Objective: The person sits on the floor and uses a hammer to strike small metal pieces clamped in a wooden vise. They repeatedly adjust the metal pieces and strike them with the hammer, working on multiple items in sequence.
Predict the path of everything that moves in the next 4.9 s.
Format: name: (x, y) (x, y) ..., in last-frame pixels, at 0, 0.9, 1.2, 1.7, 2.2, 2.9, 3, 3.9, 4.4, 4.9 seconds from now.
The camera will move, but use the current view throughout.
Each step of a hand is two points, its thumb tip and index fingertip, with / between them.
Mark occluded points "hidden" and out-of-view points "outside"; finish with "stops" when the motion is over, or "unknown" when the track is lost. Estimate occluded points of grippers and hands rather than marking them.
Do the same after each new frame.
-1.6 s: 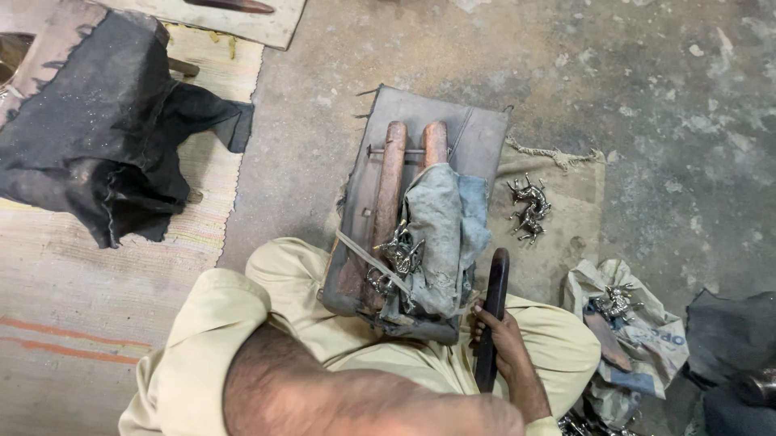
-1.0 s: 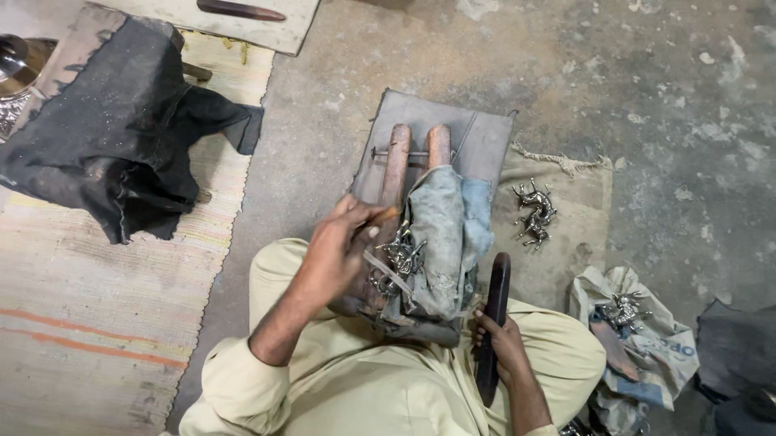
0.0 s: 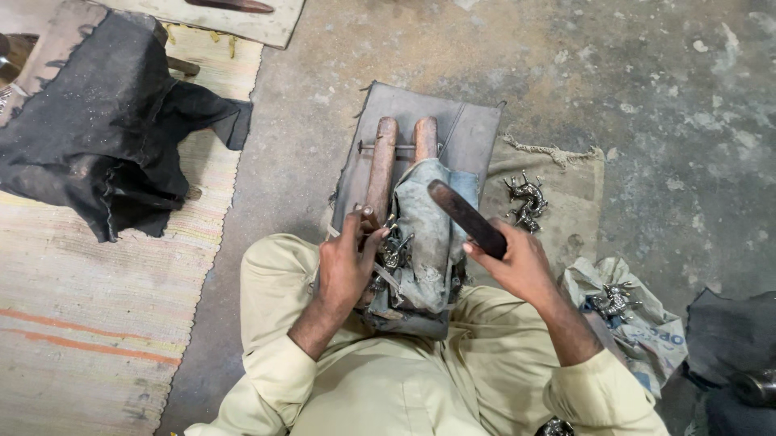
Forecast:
dark wooden mallet stick: (478, 228) (477, 182) (469, 179) (474, 183) (482, 191) (496, 206) (495, 214) (502, 224) (504, 219) (507, 207)
small rusty chisel: (367, 225) (370, 224) (368, 222) (370, 220) (372, 226) (360, 220) (351, 218) (390, 226) stops
left hand: (381, 231)/(364, 216) (385, 235)/(369, 226) (385, 235)/(370, 219) (383, 234)/(370, 220) (385, 235)/(375, 219) (375, 229)/(368, 213) (365, 228)/(356, 209) (396, 238)/(394, 216) (389, 235)/(388, 210) (389, 237)/(392, 216)
right hand: (470, 251)/(479, 239) (475, 190)/(462, 167) (475, 194)/(462, 168) (474, 194)/(463, 172) (478, 201)/(469, 173) (492, 219)/(487, 194) (487, 231)/(493, 212) (499, 235)/(494, 206) (502, 231)/(500, 206) (498, 230)/(506, 206)

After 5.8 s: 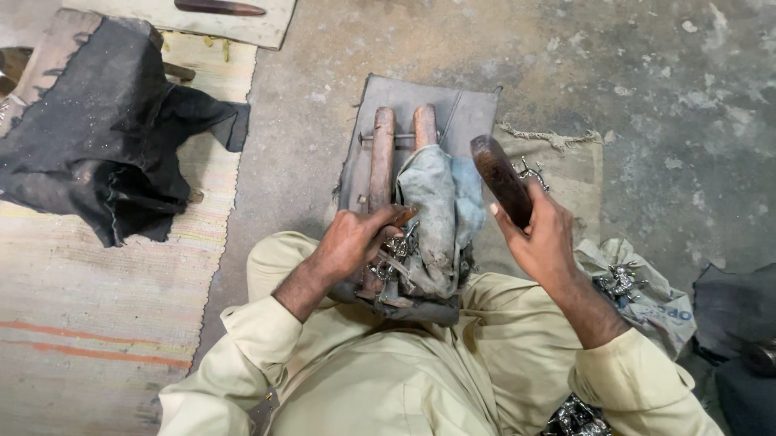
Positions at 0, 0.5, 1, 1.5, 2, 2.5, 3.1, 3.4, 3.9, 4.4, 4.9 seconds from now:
dark wooden mallet stick: (509, 191) (508, 224) (477, 244) (495, 230) (493, 238) (495, 234) (478, 242) (473, 235) (489, 212) (477, 190) (495, 205)
small rusty chisel: (401, 219) (403, 224) (412, 216) (414, 221) (415, 222) (415, 223) (380, 207) (385, 224) stops
left hand: (395, 231)/(402, 206) (388, 234)/(403, 209) (406, 233)/(413, 205) (409, 236)/(416, 210) (407, 236)/(414, 210) (406, 236)/(416, 212) (384, 223)/(378, 192) (387, 231)/(383, 209) (373, 230)/(378, 208) (370, 229)/(374, 203) (379, 231)/(385, 203)
right hand: (500, 216)/(510, 196) (508, 237)/(504, 210) (464, 266)/(471, 254) (494, 247)/(502, 228) (490, 249)/(499, 230) (493, 250)/(502, 234) (470, 263)/(480, 250) (466, 246)/(478, 227) (490, 218)/(482, 191) (483, 212)/(482, 185) (489, 212)/(489, 187)

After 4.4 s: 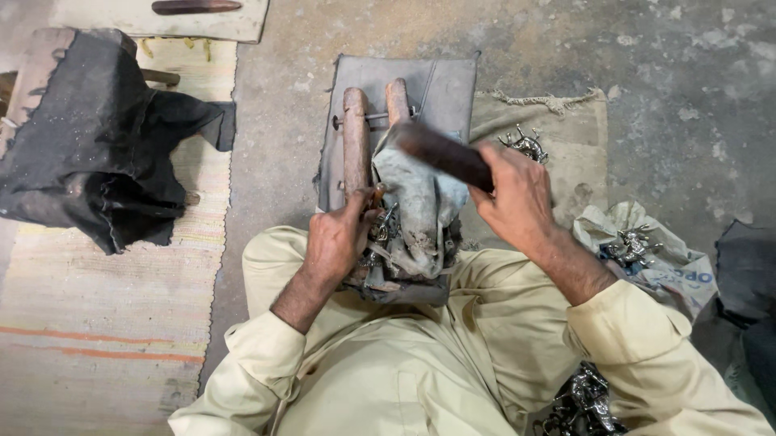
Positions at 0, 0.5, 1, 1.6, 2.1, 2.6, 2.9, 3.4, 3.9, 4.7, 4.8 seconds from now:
dark wooden mallet stick: (467, 165) (486, 179) (486, 178) (469, 186) (478, 169) (457, 157) (490, 168) (486, 172) (492, 172) (497, 168) (506, 176)
small rusty chisel: (375, 201) (376, 203) (375, 202) (362, 213) (363, 213) (364, 215) (370, 214) (381, 208) (376, 216) (376, 209) (364, 209)
left hand: (363, 216)/(365, 189) (372, 216)/(374, 188) (373, 212)/(372, 186) (370, 219)/(361, 202) (373, 217)/(362, 202) (378, 217)/(366, 196) (376, 221)/(369, 202) (378, 223)/(377, 201) (382, 220)/(374, 199) (385, 215)/(372, 196) (373, 208)/(363, 191)
right hand: (475, 188)/(471, 160) (481, 187)/(479, 161) (485, 184)/(480, 157) (470, 199)/(460, 171) (471, 175)/(450, 152) (471, 174)/(459, 148) (479, 175)/(465, 154) (493, 182)/(475, 157) (494, 180)/(474, 157) (494, 175)/(475, 155) (497, 184)/(477, 162)

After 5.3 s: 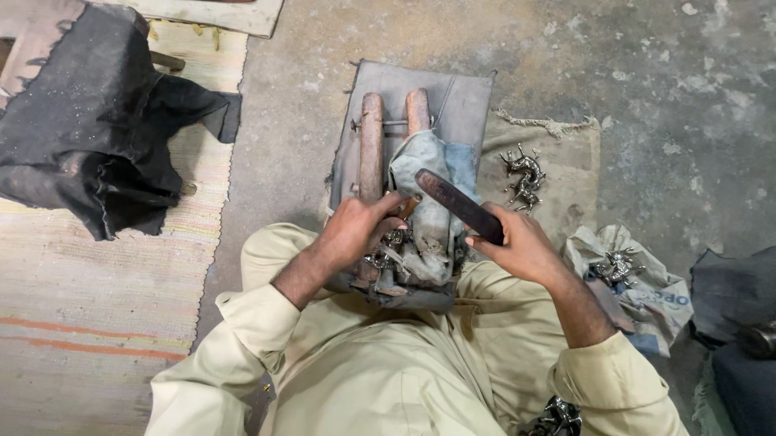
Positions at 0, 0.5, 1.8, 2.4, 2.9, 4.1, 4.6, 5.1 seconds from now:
dark wooden mallet stick: (477, 218) (491, 204) (506, 218) (505, 223) (509, 238) (489, 237) (501, 231) (493, 239)
small rusty chisel: (404, 211) (407, 211) (412, 216) (409, 211) (401, 194) (419, 214) (422, 215) (425, 217)
left hand: (399, 224)/(402, 199) (404, 226)/(404, 203) (406, 229)/(411, 207) (407, 225)/(410, 199) (398, 209)/(406, 186) (412, 232)/(424, 203) (411, 233)/(425, 208) (411, 235)/(428, 210)
right hand: (471, 241)/(482, 225) (496, 222)/(499, 195) (499, 231)/(508, 212) (499, 230)/(508, 204) (501, 251)/(501, 228) (484, 245)/(494, 226) (484, 250)/(494, 237) (480, 255)/(496, 242)

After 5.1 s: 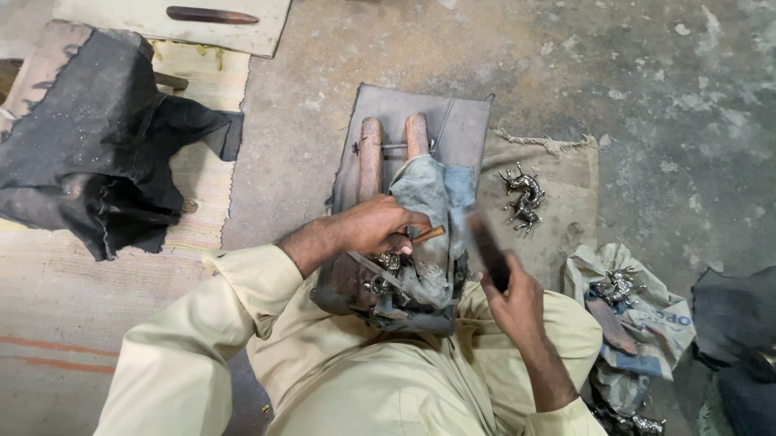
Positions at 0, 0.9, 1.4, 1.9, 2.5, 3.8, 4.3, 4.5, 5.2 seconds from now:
dark wooden mallet stick: (492, 257) (486, 271) (487, 254) (494, 252) (468, 219) (489, 220) (488, 215) (489, 218) (498, 224)
small rusty chisel: (424, 236) (421, 234) (418, 231) (392, 219) (387, 229) (398, 226) (399, 227) (394, 222) (378, 216)
left hand: (410, 254)/(427, 229) (410, 255)/(424, 228) (408, 254)/(417, 228) (398, 237)/(388, 210) (391, 241)/(379, 225) (400, 243)/(394, 216) (401, 244)/(395, 220) (397, 238)/(391, 213) (383, 229)/(374, 209)
right hand: (480, 273)/(496, 260) (480, 282)/(492, 267) (482, 266)/(495, 247) (475, 270)/(481, 254) (464, 230)/(469, 209) (482, 226)/(489, 206) (483, 234)/(490, 213) (486, 227)/(489, 210) (492, 237)/(484, 211)

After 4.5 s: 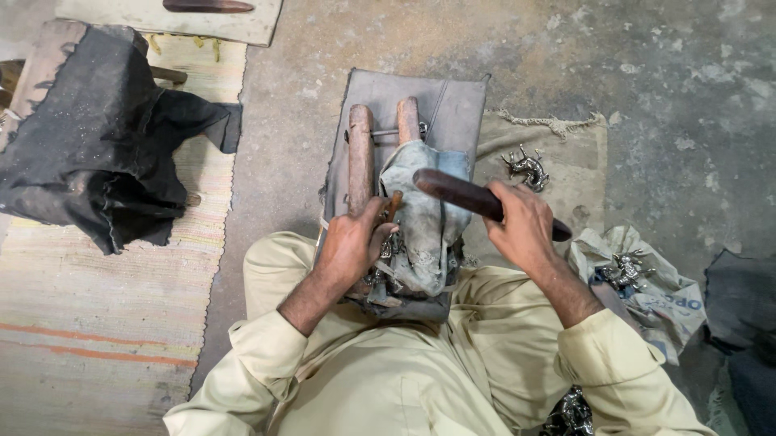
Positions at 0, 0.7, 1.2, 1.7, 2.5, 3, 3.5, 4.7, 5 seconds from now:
dark wooden mallet stick: (490, 203) (499, 210) (471, 218) (481, 198) (478, 197) (487, 204) (490, 217) (483, 219) (477, 216)
small rusty chisel: (392, 210) (376, 204) (389, 220) (388, 224) (389, 220) (384, 221) (381, 221) (392, 228) (393, 227)
left hand: (396, 226)/(389, 200) (382, 217)/(372, 197) (393, 235)/(383, 210) (394, 238)/(379, 220) (392, 236)/(384, 213) (389, 236)/(379, 213) (383, 237)/(380, 208) (391, 241)/(388, 221) (391, 242)/(390, 222)
right hand: (486, 213)/(489, 196) (493, 223)/(485, 197) (469, 233)/(473, 213) (486, 213)/(478, 189) (480, 213)/(477, 192) (481, 212)/(478, 190) (486, 230)/(476, 201) (474, 225)/(480, 204) (474, 221)/(479, 203)

